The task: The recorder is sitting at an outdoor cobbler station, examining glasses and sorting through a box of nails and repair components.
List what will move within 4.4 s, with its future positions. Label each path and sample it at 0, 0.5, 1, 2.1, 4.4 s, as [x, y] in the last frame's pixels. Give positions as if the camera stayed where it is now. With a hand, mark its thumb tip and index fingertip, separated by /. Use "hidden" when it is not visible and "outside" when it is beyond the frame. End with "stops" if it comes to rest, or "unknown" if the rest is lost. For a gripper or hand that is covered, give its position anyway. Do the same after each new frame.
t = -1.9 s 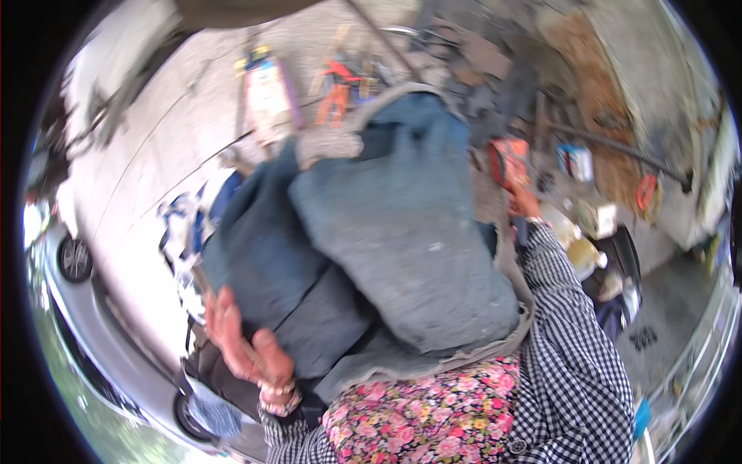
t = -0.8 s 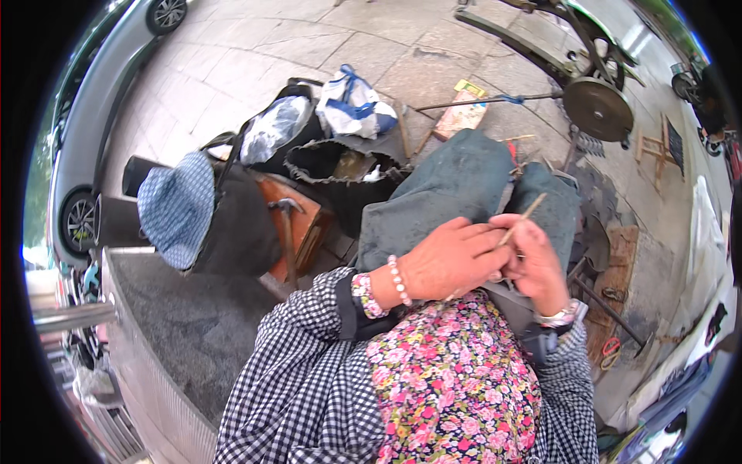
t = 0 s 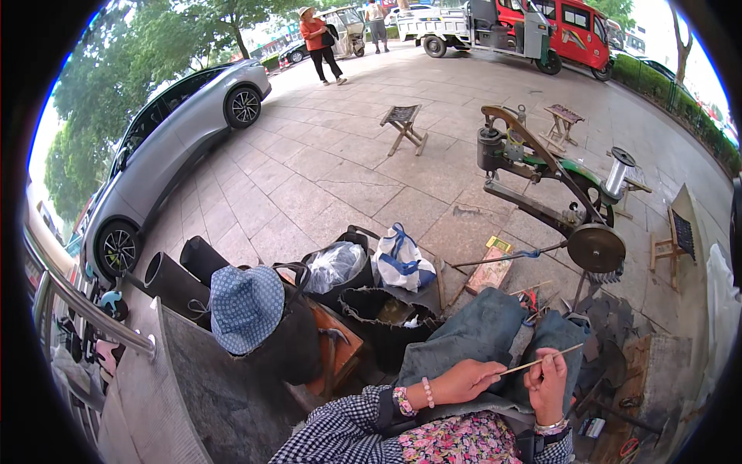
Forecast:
thin wooden stick: [538, 362] [534, 344] [552, 383] [390, 319] hidden
left hand: [496, 380]/[505, 370] [488, 372]/[491, 371] [505, 396]/[507, 397] [387, 328]/[392, 329] unknown
right hand: [549, 354]/[541, 353] [591, 363]/[582, 355] [544, 383]/[536, 388] [515, 432]/[504, 432] unknown

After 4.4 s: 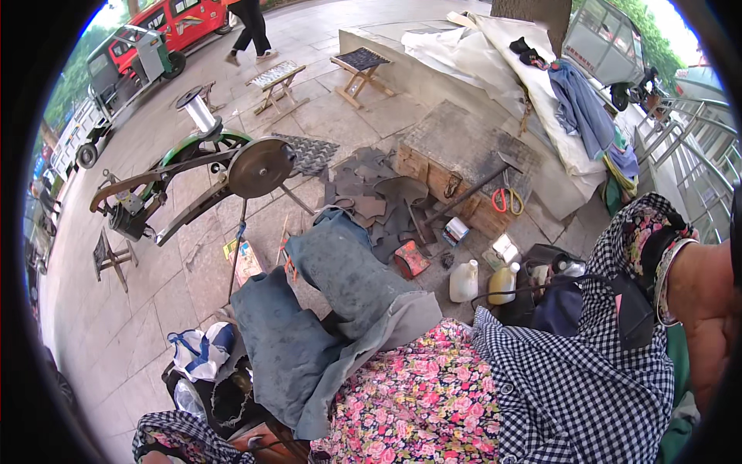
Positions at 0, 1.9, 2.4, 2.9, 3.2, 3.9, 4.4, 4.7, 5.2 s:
black-framed eyeglasses: hidden hidden hidden hidden hidden [398, 296] [364, 300] [364, 309] [353, 315]

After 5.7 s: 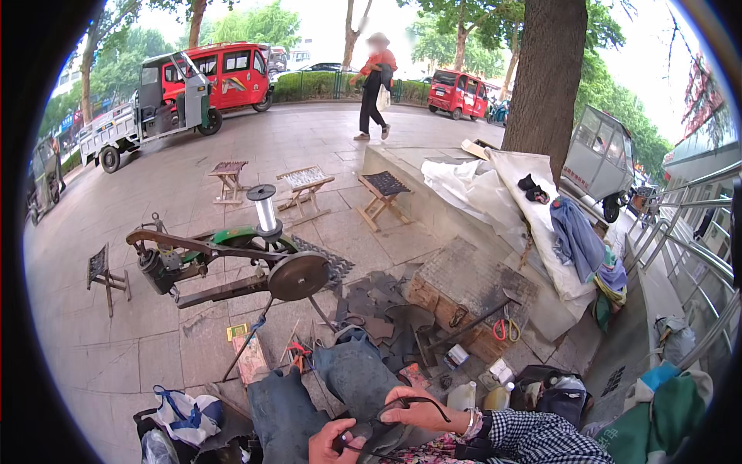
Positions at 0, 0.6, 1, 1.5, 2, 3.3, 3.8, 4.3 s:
black-framed eyeglasses: [377, 432] [362, 434] [374, 429] [382, 417] [378, 411] [316, 394] hidden hidden
left hand: [359, 442]/[356, 426] [346, 436]/[347, 434] [364, 435]/[359, 430] [354, 428]/[350, 415] [343, 418]/[345, 416] [284, 403]/[291, 401] unknown
right hand: [384, 417]/[387, 411] [383, 424]/[380, 421] [387, 421]/[384, 420] [397, 398]/[394, 401] [406, 385]/[395, 386] [375, 323]/[371, 335] stops

